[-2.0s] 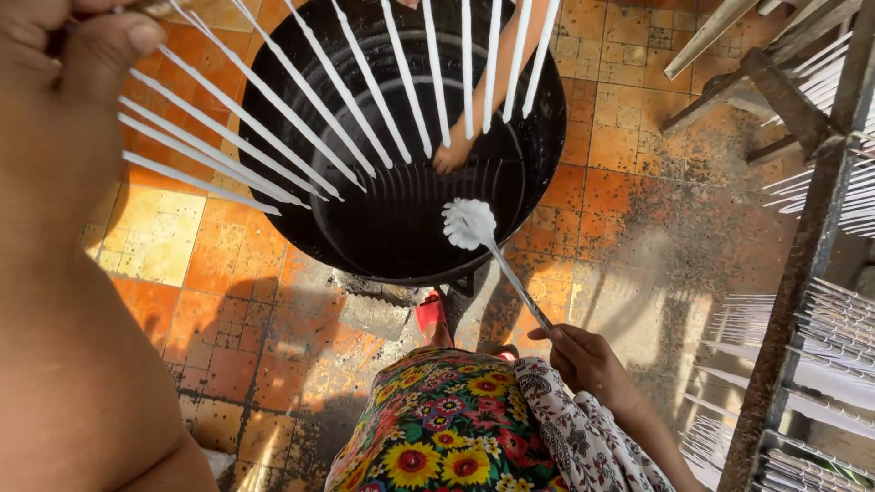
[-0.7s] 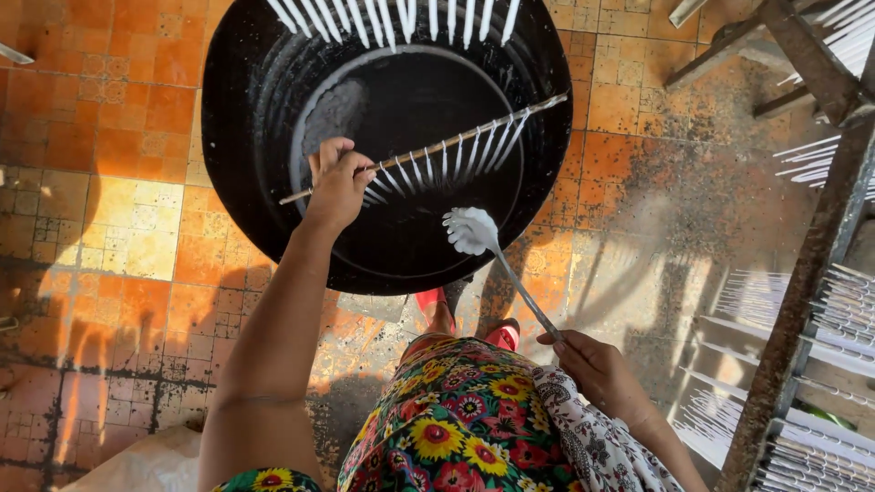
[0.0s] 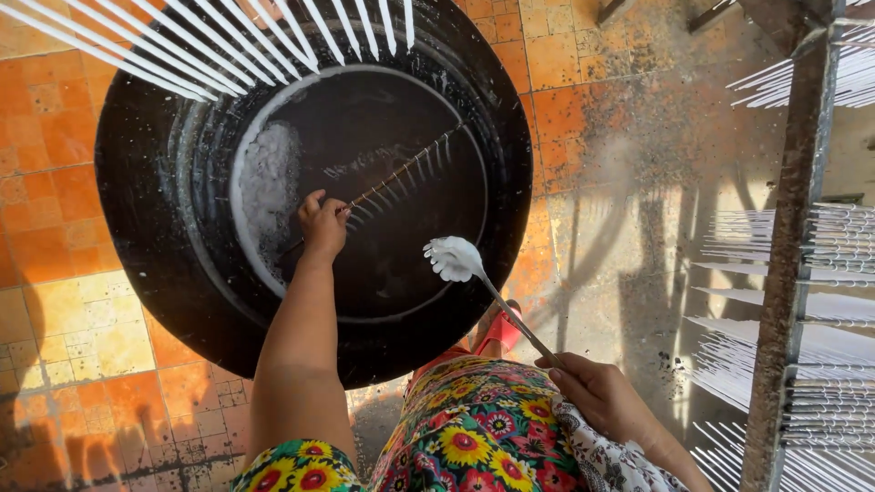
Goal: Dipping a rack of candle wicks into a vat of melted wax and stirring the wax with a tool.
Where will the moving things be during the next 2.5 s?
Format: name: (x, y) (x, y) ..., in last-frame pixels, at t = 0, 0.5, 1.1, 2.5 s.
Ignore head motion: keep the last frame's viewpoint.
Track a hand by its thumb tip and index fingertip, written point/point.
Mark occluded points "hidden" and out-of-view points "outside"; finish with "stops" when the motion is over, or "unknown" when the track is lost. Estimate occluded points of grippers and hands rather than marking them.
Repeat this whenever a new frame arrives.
wooden rod with hanging white candles: (390, 183) (377, 189) (343, 197) (364, 284)
wax-coated metal pasta spoon: (489, 290) (476, 296) (502, 320) (502, 336)
left hand: (346, 211)/(345, 212) (334, 216)/(334, 216) (278, 239)/(272, 237) (245, 361)/(233, 353)
right hand: (555, 375)/(537, 368) (545, 377)/(528, 364) (571, 399)/(549, 386) (573, 409)/(553, 394)

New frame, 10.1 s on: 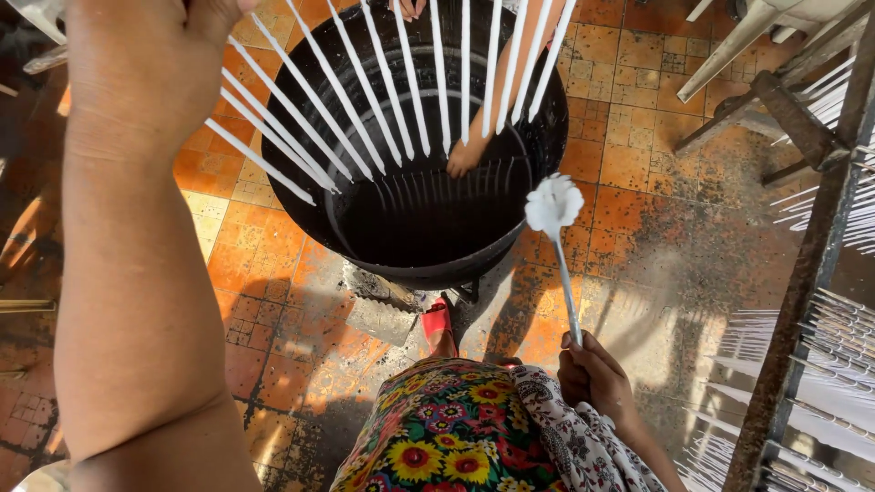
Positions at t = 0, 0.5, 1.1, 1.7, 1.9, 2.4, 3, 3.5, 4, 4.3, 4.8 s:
wooden rod with hanging white candles: (362, 71) (416, 103) (442, 164) (450, 170) (456, 170) (453, 168) (431, 121) (417, 86) (417, 63) (409, 21) outside
wax-coated metal pasta spoon: (562, 262) (596, 271) (591, 263) (601, 254) (606, 255) (613, 257) (651, 251) (642, 252) (781, 56) outside outside
left hand: outside/(199, 5) (338, 100)/(333, 96) (395, 176)/(394, 177) (412, 178)/(411, 184) (415, 179)/(413, 186) (413, 177)/(412, 184) (380, 128)/(379, 132) (341, 74)/(333, 79) (312, 40)/(306, 42) (271, 1)/(271, 6) outside
right hand: (574, 344)/(561, 349) (595, 362)/(584, 365) (585, 346)/(576, 351) (575, 333)/(565, 338) (575, 334)/(566, 341) (581, 336)/(574, 342) (618, 343)/(611, 349) (617, 346)/(606, 345) (707, 116)/(690, 118) outside outside

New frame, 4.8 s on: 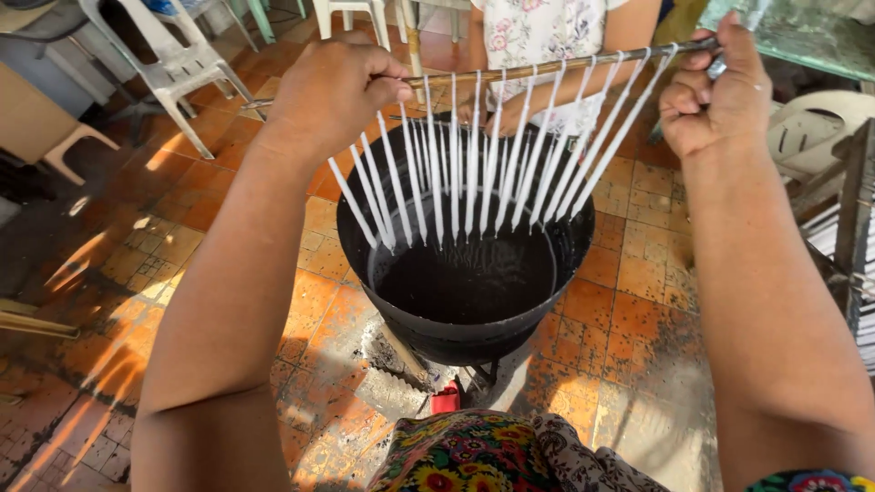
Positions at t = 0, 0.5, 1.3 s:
wooden rod with hanging white candles: (481, 116) (490, 104) (502, 127)
wax-coated metal pasta spoon: (719, 64) (744, 41) (732, 70)
left hand: (407, 84)/(403, 80) (340, 76)/(344, 56) (405, 110)/(393, 63)
right hand: (726, 15)/(706, 35) outside/(732, 14) (728, 32)/(728, 51)

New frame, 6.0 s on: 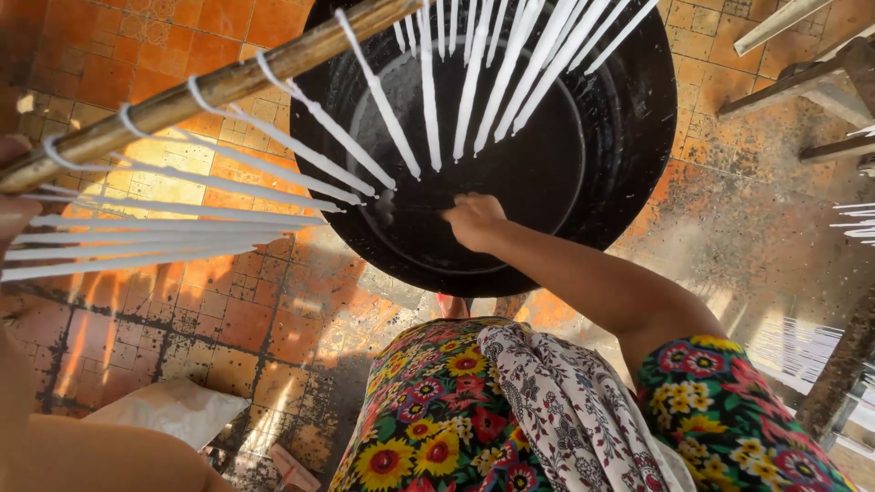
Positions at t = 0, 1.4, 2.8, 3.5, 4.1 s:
wooden rod with hanging white candles: (314, 107) (501, 123) (525, 136) (509, 136) (494, 130)
wax-coated metal pasta spoon: (417, 209) (564, 280) (680, 312) (671, 297) (648, 292)
left hand: (40, 208)/(42, 152) outside/(169, 98) (448, 148)/(448, 142) (452, 156)/(452, 152) (449, 143)/(450, 147)
right hand: (464, 222)/(438, 216) (618, 350)/(594, 336) (706, 406)/(670, 400) (692, 392)/(658, 382) (661, 379)/(627, 372)

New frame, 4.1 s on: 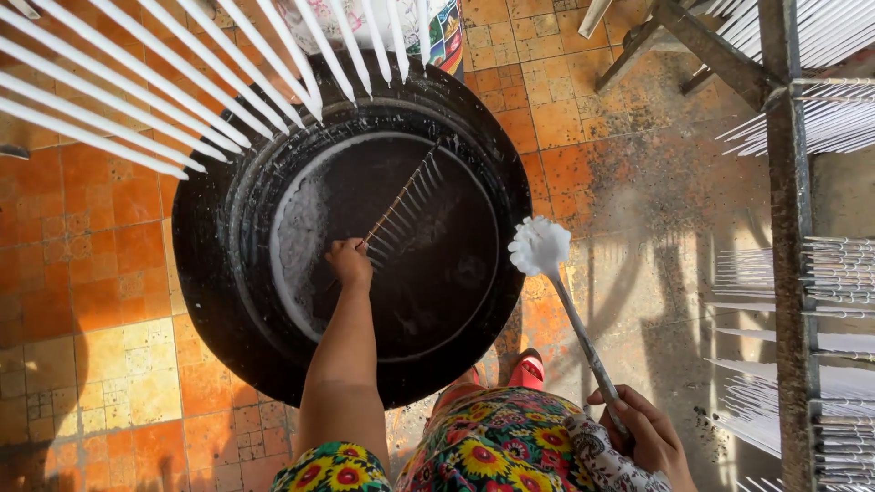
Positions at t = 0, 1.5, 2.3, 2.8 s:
wooden rod with hanging white candles: (394, 212) (372, 250) (343, 241) (367, 249)
wax-coated metal pasta spoon: (570, 314) (603, 380) (459, 348) (542, 427)
left hand: (359, 241)/(363, 244) (274, 283)/(275, 281) (263, 256)/(259, 248) (283, 265)/(275, 259)
right hand: (617, 396)/(587, 400) (664, 467)/(628, 455) (488, 422)/(482, 389) outside/(531, 482)

